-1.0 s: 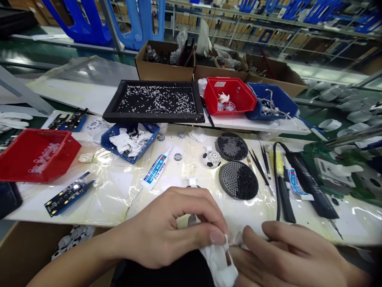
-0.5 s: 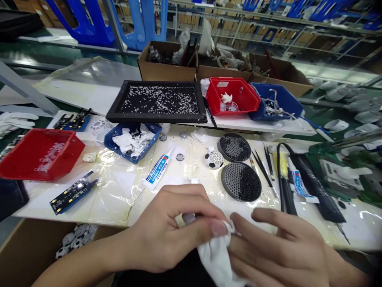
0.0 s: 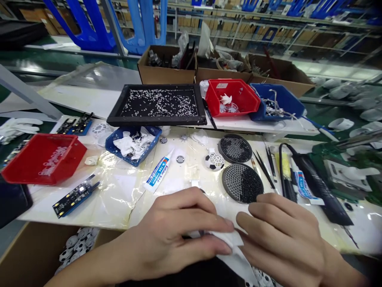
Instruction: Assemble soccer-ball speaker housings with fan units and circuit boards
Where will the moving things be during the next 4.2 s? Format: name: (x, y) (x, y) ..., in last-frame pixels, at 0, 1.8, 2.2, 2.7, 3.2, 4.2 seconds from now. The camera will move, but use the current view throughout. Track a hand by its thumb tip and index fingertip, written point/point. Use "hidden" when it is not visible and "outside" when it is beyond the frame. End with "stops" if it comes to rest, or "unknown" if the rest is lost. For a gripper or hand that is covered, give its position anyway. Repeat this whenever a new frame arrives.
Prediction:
soccer-ball housing with fan and wires: hidden (196, 201) (196, 201) (188, 206) (188, 206) hidden
blue and white glue tube: (159, 171) (159, 171) (159, 171) (152, 179) (174, 188) (206, 235)
left hand: (227, 255)/(235, 235) (200, 214)/(194, 186) (199, 214)/(193, 190) (157, 226)/(157, 226) (165, 190)/(167, 184) (213, 217)/(205, 229)
right hand: (241, 240)/(239, 245) (268, 170)/(265, 163) (201, 155)/(197, 151) (165, 170)/(152, 168) (179, 191)/(185, 197) (215, 214)/(226, 227)

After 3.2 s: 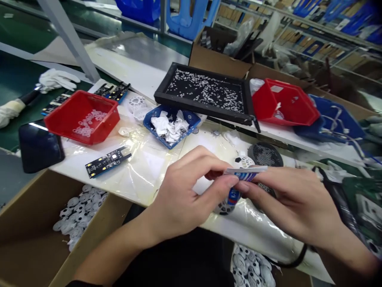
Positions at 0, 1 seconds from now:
blue and white glue tube: (240, 182) (272, 238)
left hand: (233, 181)/(236, 176) (284, 223)/(274, 233)
right hand: (239, 186)/(242, 193) (289, 220)/(293, 236)

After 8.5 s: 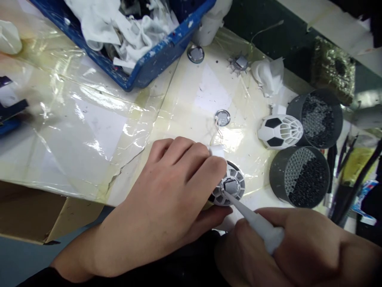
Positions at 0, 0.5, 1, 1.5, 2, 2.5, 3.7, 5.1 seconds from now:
soccer-ball housing with fan and wires: (227, 183) (227, 184) (137, 197) (129, 265) (217, 242) (211, 227) (211, 210) (213, 201)
blue and white glue tube: hidden hidden (239, 152) (164, 126) stops
small round blue cap with silver underside: (223, 118) (223, 118) (223, 118) (223, 118) (244, 125) (237, 168) (242, 188) (219, 205)
left hand: (215, 193)/(221, 175) (222, 197)/(221, 174) (137, 207)/(136, 178) (134, 252)/(116, 239) (211, 250)/(224, 218) (207, 234)/(214, 199) (204, 220)/(213, 188) (208, 213)/(219, 181)

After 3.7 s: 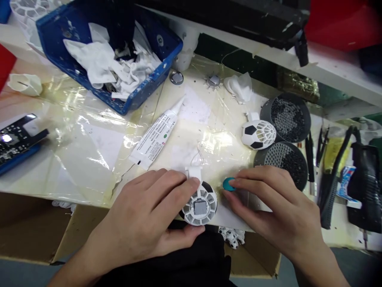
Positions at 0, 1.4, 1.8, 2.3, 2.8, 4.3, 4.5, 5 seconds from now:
soccer-ball housing with fan and wires: (199, 204) (201, 196) (199, 196) (214, 222) (222, 229) (207, 252) (209, 252) (202, 251)
small round blue cap with silver underside: (229, 184) (207, 200) (208, 198) (214, 231) (224, 247) hidden hidden hidden
left hand: (196, 214)/(199, 184) (198, 208)/(204, 178) (196, 207)/(203, 178) (197, 241)/(215, 210) (212, 258)/(221, 201) (203, 206)/(219, 206) (205, 207)/(222, 205) (196, 209)/(213, 202)
right hand: (230, 190)/(233, 188) (211, 209)/(204, 203) (211, 210)/(203, 202) (208, 228)/(223, 185) (217, 236)/(243, 198) (253, 198)/(250, 189) (250, 193)/(266, 163) (266, 193)/(258, 160)

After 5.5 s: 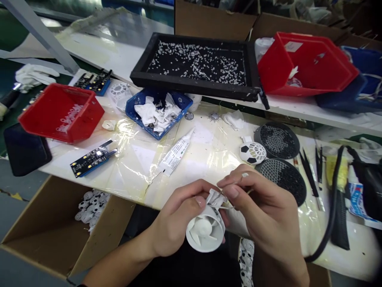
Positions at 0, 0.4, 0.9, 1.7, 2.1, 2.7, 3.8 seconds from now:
soccer-ball housing with fan and wires: (205, 228) (206, 222) (208, 217) (205, 209) (208, 215) (201, 206) (200, 199)
left hand: (209, 195)/(223, 202) (209, 192)/(222, 199) (222, 218)/(221, 210) (215, 200)/(215, 215) (219, 212)/(209, 226) (212, 196)/(210, 211) (200, 187)/(210, 195)
right hand: (223, 184)/(220, 187) (228, 190)/(225, 189) (223, 196)/(221, 182) (217, 190)/(218, 189) (212, 191)/(210, 193) (277, 188)/(226, 154) (214, 189)/(216, 190)

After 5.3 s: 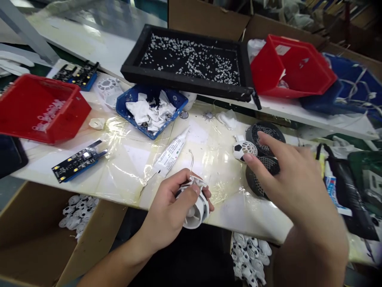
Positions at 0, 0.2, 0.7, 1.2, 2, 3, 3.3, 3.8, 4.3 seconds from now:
soccer-ball housing with fan and wires: (195, 207) (196, 207) (201, 195) (201, 193) (204, 191) (206, 218) (206, 215) (211, 236) (210, 232)
soccer-ball grille cover: (245, 150) (245, 150) (237, 156) (241, 205) (208, 201) (205, 236) (205, 230) (212, 253) (209, 249)
left hand: (203, 181)/(204, 193) (202, 178)/(208, 188) (193, 182)/(206, 175) (180, 167)/(206, 171) (185, 174)/(217, 173) (212, 209)/(221, 207) (214, 204)/(220, 206) (245, 251)/(230, 247) (233, 238)/(235, 235)
right hand: (240, 162)/(250, 139) (235, 155)/(245, 136) (229, 161)/(238, 146) (229, 221)/(248, 173) (207, 210)/(216, 183) (223, 197)/(224, 195) (223, 202)/(225, 199) (216, 205)/(214, 215) (213, 192)/(203, 197)

